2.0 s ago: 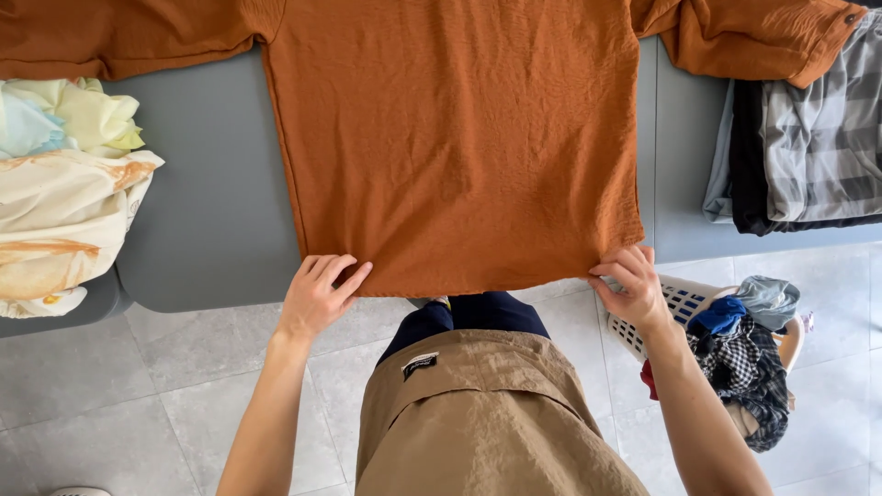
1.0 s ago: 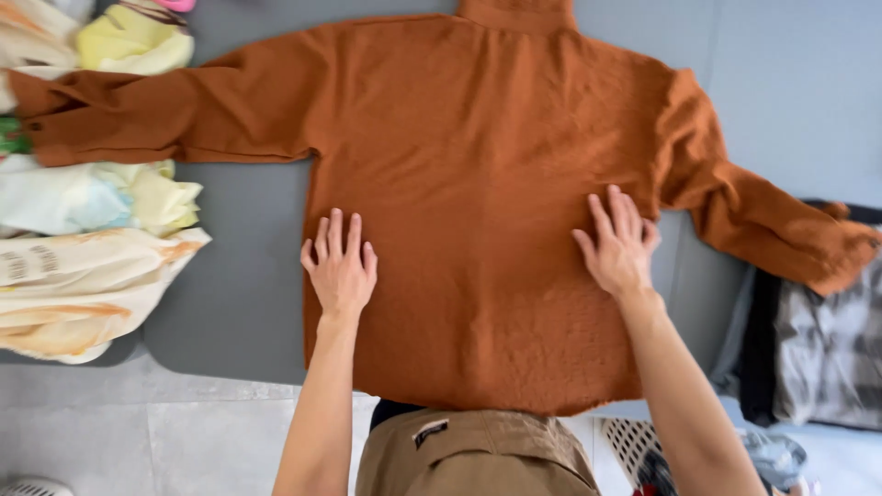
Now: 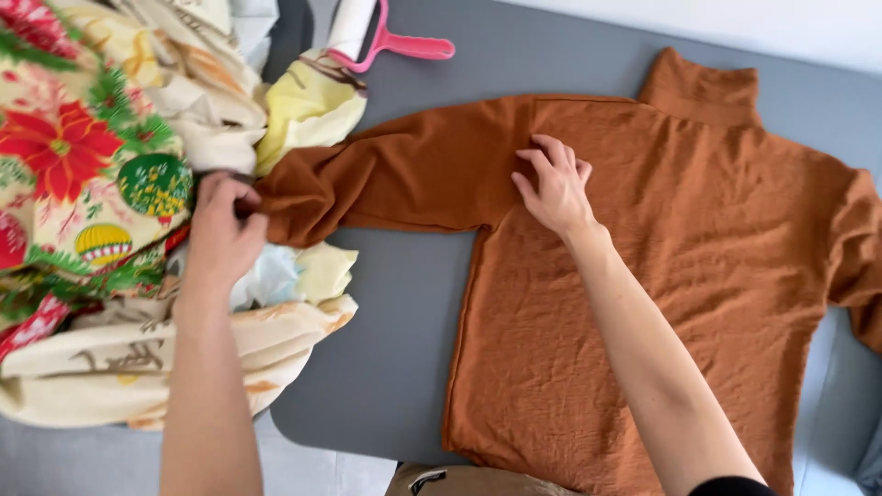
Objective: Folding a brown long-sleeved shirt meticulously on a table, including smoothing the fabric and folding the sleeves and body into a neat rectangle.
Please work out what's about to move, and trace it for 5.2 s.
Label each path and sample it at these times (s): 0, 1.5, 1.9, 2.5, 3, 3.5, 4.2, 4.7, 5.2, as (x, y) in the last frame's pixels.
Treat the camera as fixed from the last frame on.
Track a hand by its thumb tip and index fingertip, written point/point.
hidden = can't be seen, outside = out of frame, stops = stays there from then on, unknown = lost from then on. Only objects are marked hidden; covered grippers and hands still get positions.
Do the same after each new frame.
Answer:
brown long-sleeved shirt: (648, 282) (669, 297) (749, 322) (718, 304) (701, 293) (711, 286) (713, 287) (715, 276) (717, 291)
left hand: (259, 210)/(248, 199) (490, 393)/(447, 374) (563, 433)/(562, 439) (618, 446)/(628, 440) (614, 458)/(618, 454) (632, 472)/(628, 459) (615, 305)/(636, 289) (654, 243)/(658, 216) (666, 349)/(646, 326)
right hand: (518, 175)/(523, 154) (727, 281)/(746, 253) outside outside (658, 263)/(649, 264) (653, 222)/(634, 205) (840, 223)/(863, 195) (869, 250)/(881, 261) outside

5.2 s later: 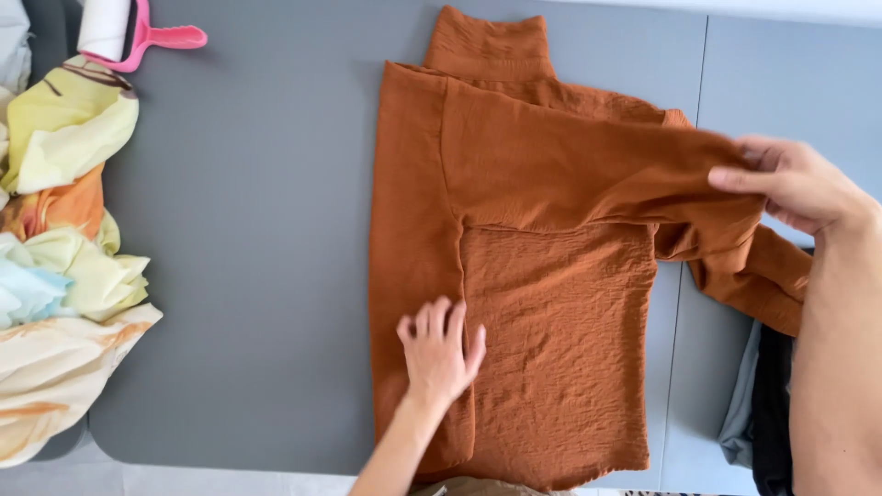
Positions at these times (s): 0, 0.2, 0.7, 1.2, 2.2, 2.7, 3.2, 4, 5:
brown long-sleeved shirt: (517, 255) (515, 258) (514, 255) (531, 242) (530, 244) (529, 239) (520, 246) (521, 287) (504, 284)
left hand: (476, 322)/(457, 300) (469, 361)/(457, 338) (476, 377)/(463, 344) (518, 273)/(531, 250) (463, 185)/(460, 154) (463, 261)/(453, 231) (471, 322)/(454, 286) (438, 381)/(458, 348) (418, 419)/(413, 392)
right hand: (714, 163)/(711, 162) (711, 169)/(696, 168) (715, 192)/(729, 199) (743, 183)/(767, 168) (719, 216)/(742, 210) (750, 199)/(770, 188) (708, 239)/(758, 213) (595, 357)/(564, 356) (500, 463)/(490, 441)

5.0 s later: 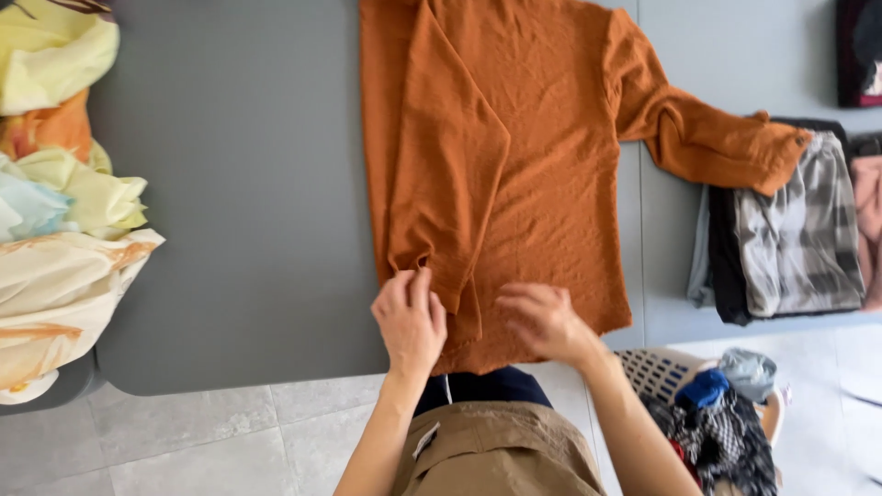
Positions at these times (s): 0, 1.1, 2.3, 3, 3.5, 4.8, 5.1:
brown long-sleeved shirt: (496, 158) (505, 167) (449, 140) (466, 132) (467, 111) (460, 113) (464, 128)
left hand: (433, 297)/(426, 271) (613, 315)/(633, 303) (487, 348)/(470, 351) (434, 80)/(443, 60) (224, 116)/(213, 123) (208, 48)/(193, 40) (474, 237)/(462, 240)
right hand: (510, 323)/(500, 304) (745, 63)/(739, 67) outside outside outside (547, 18)/outside (532, 202)/(524, 197)

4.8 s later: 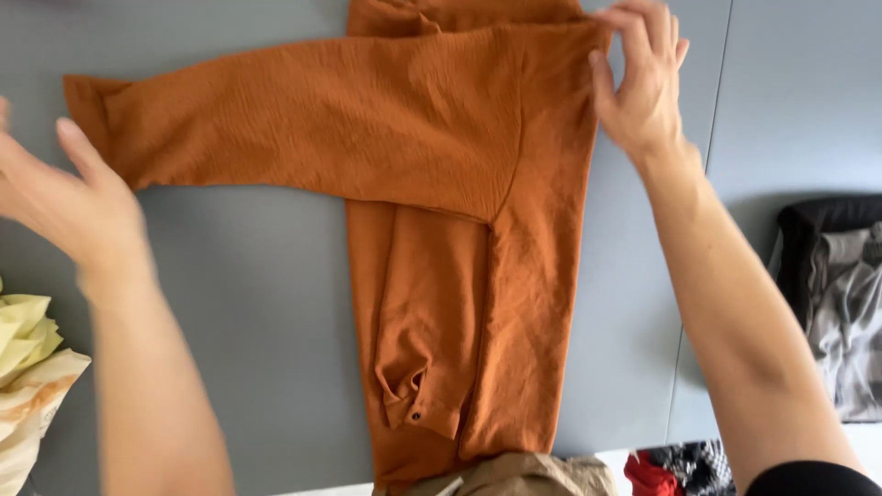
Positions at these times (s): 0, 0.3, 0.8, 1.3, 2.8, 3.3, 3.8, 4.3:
brown long-sleeved shirt: (462, 220) (466, 205) (465, 264) (480, 348) (463, 210) (459, 192) (469, 201) (459, 218)
left hand: (87, 136)/(59, 131) (475, 360)/(460, 361) (510, 432)/(486, 404) (489, 459)/(474, 421) (246, 57)/(263, 14) (364, 18)/outside (132, 124)/(66, 102) (124, 126)/(103, 116)
right hand: (594, 76)/(584, 50) (548, 306)/(539, 302) (534, 463)/(546, 428) (558, 470)/(545, 471) (576, 54)/(569, 19) (605, 25)/(598, 6) (574, 125)/(579, 100) (485, 169)/(476, 154)

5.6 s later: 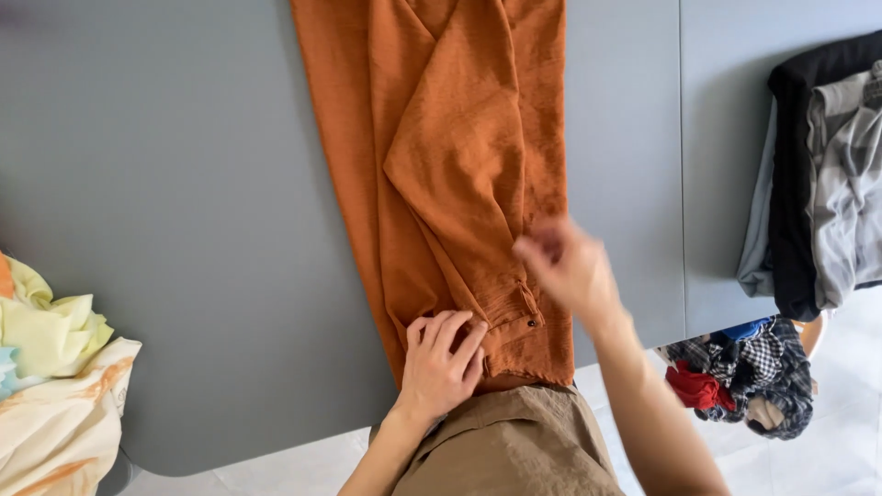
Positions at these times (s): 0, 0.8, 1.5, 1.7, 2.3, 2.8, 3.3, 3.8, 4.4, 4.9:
brown long-sleeved shirt: (455, 158) (464, 235) (462, 219) (459, 218) (451, 181) (447, 145) (437, 131) (444, 154) (466, 214) (479, 229)
left hand: (472, 342)/(479, 323) (433, 412)/(449, 399) (482, 356)/(495, 341) (491, 366)/(494, 362) (455, 248)/(452, 227) outside (367, 55)/(354, 10) (453, 322)/(439, 294) (444, 394)/(433, 376) (485, 383)/(486, 358)
right hand: (515, 240)/(534, 215) (545, 398)/(528, 358) (535, 328)/(532, 307) (546, 324)/(540, 314) (545, 159)/(546, 153) outside outside (567, 268)/(580, 246) (564, 373)/(564, 365) (569, 380)/(564, 369)

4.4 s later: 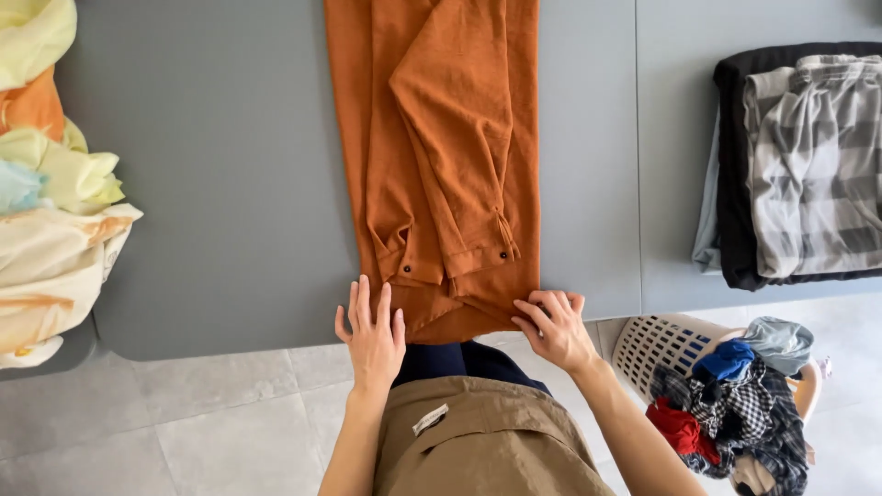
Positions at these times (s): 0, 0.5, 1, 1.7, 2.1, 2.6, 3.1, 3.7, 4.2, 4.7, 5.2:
brown long-sleeved shirt: (441, 138) (447, 140) (437, 116) (429, 79) (434, 90) (439, 146) (445, 158) (443, 174) (441, 175) (438, 210) (432, 137)
left hand: (398, 311)/(389, 286) (437, 301)/(439, 270) (379, 155)/(382, 139) (405, 75)/(403, 56) (435, 220)/(442, 189) (427, 330)/(449, 282) (425, 332)/(446, 318) (385, 319)/(416, 315) (398, 310)/(427, 313) (390, 369)/(416, 352) (368, 124)/(372, 125)
right hand: (518, 316)/(518, 304) (518, 313)/(513, 297) (525, 146)/(523, 135) outside (489, 87)/(477, 64) (499, 334)/(469, 269) (505, 324)/(479, 310) (526, 314)/(493, 299) (510, 307)/(481, 304) (519, 367)/(490, 356) (492, 122)/(494, 125)

